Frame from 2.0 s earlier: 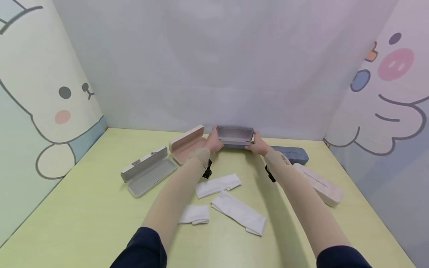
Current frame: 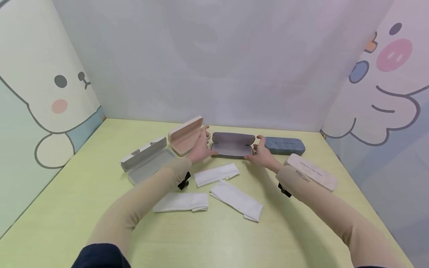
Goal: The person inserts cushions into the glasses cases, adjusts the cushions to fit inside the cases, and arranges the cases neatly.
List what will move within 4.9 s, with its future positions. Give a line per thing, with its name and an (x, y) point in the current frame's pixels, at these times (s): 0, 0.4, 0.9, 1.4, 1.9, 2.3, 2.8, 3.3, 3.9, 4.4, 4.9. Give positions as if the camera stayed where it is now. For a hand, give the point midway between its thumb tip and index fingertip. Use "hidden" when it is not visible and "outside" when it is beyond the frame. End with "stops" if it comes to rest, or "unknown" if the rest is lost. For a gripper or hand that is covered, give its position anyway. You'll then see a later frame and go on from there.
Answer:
folded white cloth cushion: (217, 174) (217, 174) (217, 174) (215, 175) (217, 174) (217, 174) (221, 169) (229, 152) (232, 147) stops
left hand: (213, 138) (201, 139) (194, 165) (196, 180) (197, 179) (196, 177) (200, 169) (208, 149) (212, 144) stops
right hand: (252, 145) (246, 138) (227, 161) (228, 167) (233, 169) (235, 170) (240, 165) (248, 150) (251, 145) stops

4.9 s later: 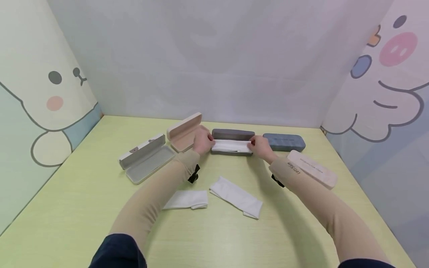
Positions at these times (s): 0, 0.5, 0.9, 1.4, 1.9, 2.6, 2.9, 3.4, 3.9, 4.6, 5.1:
left hand: (213, 142) (213, 141) (213, 140) (214, 135) (214, 132) (214, 133) (214, 133) (214, 134) (216, 140) (213, 137) (212, 137)
right hand: (249, 144) (250, 145) (252, 144) (253, 140) (252, 135) (251, 138) (251, 141) (252, 141) (252, 143) stops

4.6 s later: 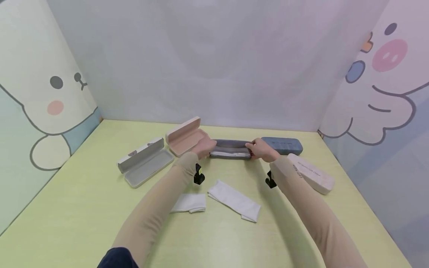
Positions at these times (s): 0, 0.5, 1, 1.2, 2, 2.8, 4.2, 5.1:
dark gray glasses case: (231, 149) (231, 149) (231, 149) (231, 149) (230, 149) (230, 149) (232, 144) (236, 137)
left hand: (211, 140) (210, 140) (211, 141) (212, 141) (212, 147) (213, 148) (213, 144) (221, 140)
right hand: (251, 148) (251, 148) (250, 149) (250, 150) (249, 150) (248, 150) (249, 151) (254, 138)

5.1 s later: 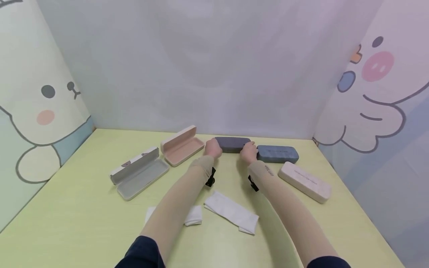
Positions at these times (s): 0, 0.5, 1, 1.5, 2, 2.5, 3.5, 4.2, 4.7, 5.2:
white glasses case with gray lining: (139, 173) (139, 173) (139, 173) (139, 173) (139, 173) (144, 172) (144, 179) (163, 180) (187, 175) (213, 167)
right hand: (250, 146) (249, 142) (231, 133) (184, 132) (159, 143) (158, 146) (159, 155) (179, 161) (203, 159) (232, 156)

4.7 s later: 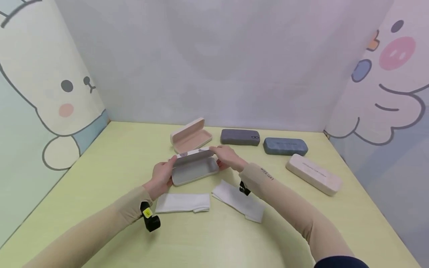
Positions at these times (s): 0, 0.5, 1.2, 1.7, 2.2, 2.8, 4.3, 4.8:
white glasses case with gray lining: (194, 166) (219, 159) (231, 154) stops
left hand: (171, 161) (200, 150) (214, 143) (211, 140) (211, 134) (232, 170) (225, 188) (221, 189)
right hand: (211, 151) (239, 149) (253, 147) (254, 145) (268, 147) (275, 182) (263, 215) (262, 215)

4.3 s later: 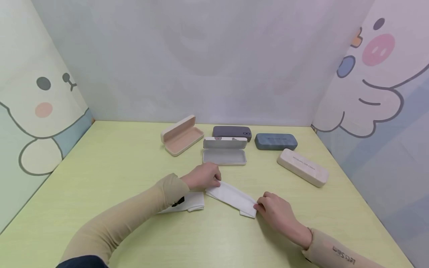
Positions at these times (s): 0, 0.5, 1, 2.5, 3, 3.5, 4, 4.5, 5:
folded white cloth cushion: (233, 198) (232, 198) (234, 189) (229, 148) (225, 153) stops
left hand: (219, 186) (216, 187) (217, 179) (209, 143) (207, 147) (206, 150) stops
right hand: (258, 211) (257, 210) (261, 198) (254, 149) (249, 154) stops

